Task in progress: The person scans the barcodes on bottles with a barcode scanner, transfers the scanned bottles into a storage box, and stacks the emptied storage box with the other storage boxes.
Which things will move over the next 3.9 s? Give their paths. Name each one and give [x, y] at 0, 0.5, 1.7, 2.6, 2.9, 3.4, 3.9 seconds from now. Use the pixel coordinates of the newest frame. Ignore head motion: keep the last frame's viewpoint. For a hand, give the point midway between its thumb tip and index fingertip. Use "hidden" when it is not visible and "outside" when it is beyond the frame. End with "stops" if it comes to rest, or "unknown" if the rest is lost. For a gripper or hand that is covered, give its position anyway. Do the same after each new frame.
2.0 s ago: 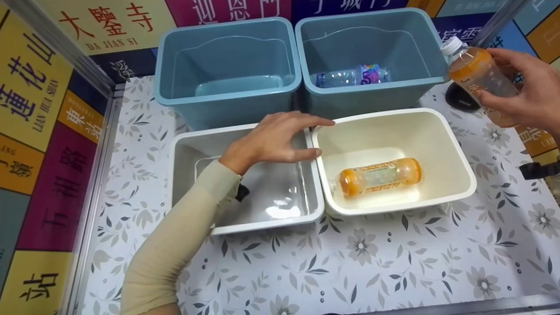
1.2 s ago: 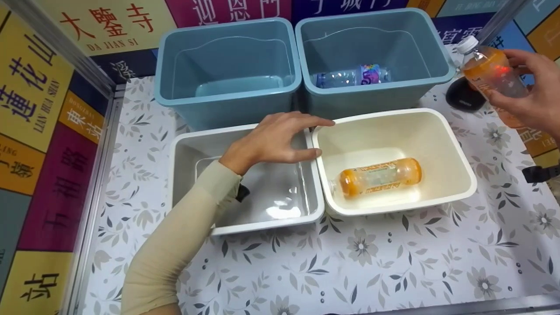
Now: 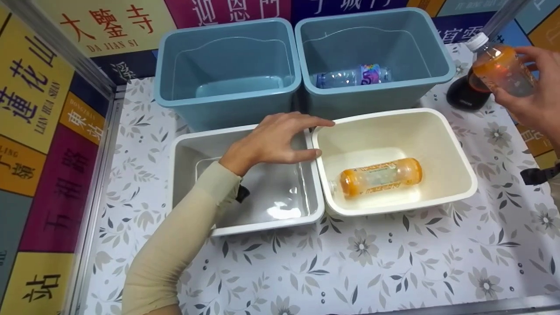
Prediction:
orange-labeled bottle with white cap: [506, 75] [505, 73] [485, 56] [455, 54] [440, 53] [420, 51] [405, 49]
right hand: [513, 64] [513, 64] [490, 51] [456, 46] [442, 46] [421, 44] [407, 43]

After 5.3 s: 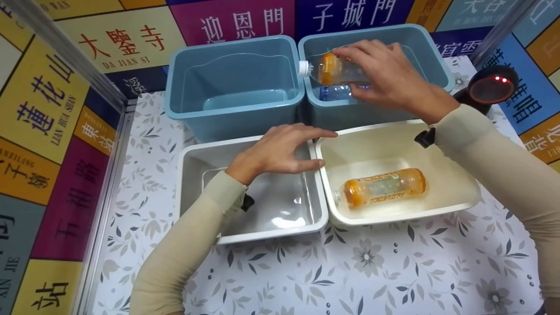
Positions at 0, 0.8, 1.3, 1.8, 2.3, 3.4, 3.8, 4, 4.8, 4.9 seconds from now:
orange-labeled bottle with white cap: [350, 70] [331, 61] [313, 54] [297, 50] [284, 47] [245, 51] [240, 54] [238, 56] [239, 99] [239, 99]
right hand: [346, 66] [327, 59] [311, 53] [295, 49] [280, 46] [246, 51] [241, 54] [240, 56] stops

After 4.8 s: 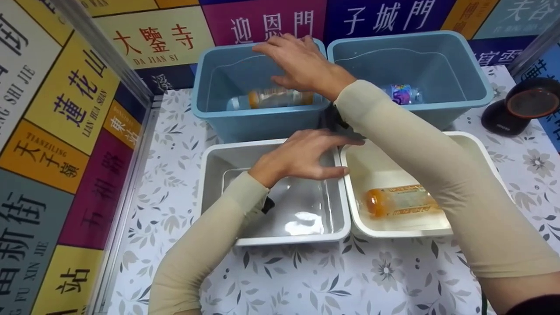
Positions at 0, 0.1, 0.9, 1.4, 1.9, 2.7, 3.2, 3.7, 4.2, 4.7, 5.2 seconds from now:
right hand: [267, 61] [268, 62] [270, 66] [277, 67] [289, 74] [308, 88] [328, 93] [344, 99] [361, 108] [368, 120] [376, 133]

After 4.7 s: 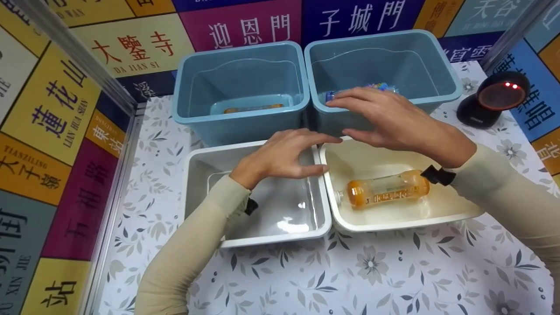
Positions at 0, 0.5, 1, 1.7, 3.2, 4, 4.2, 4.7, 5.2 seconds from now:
right hand: [342, 118] [350, 130] [358, 141] [361, 149] [373, 172] [378, 183] stops

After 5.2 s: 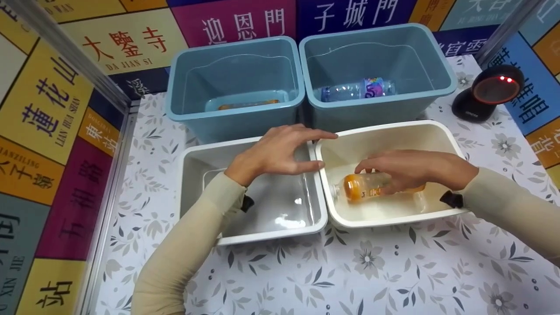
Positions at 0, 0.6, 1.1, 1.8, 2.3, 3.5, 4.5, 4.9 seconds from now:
orange-labeled bottle with white cap: [381, 184] [380, 179] [383, 168] [390, 153] [399, 143] [418, 120] [430, 112] [435, 111]
right hand: [373, 181] [374, 177] [377, 165] [385, 149] [393, 137] [417, 113] [429, 105] [433, 104]

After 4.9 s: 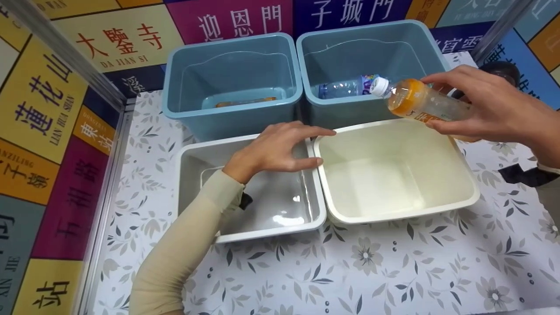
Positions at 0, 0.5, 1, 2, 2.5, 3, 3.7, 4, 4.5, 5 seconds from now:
orange-labeled bottle with white cap: [432, 107] [437, 105] [445, 104] [459, 92] [472, 87] [483, 85] [495, 85] stops
right hand: [430, 100] [436, 97] [445, 96] [460, 84] [478, 75] [490, 75] [501, 73] stops

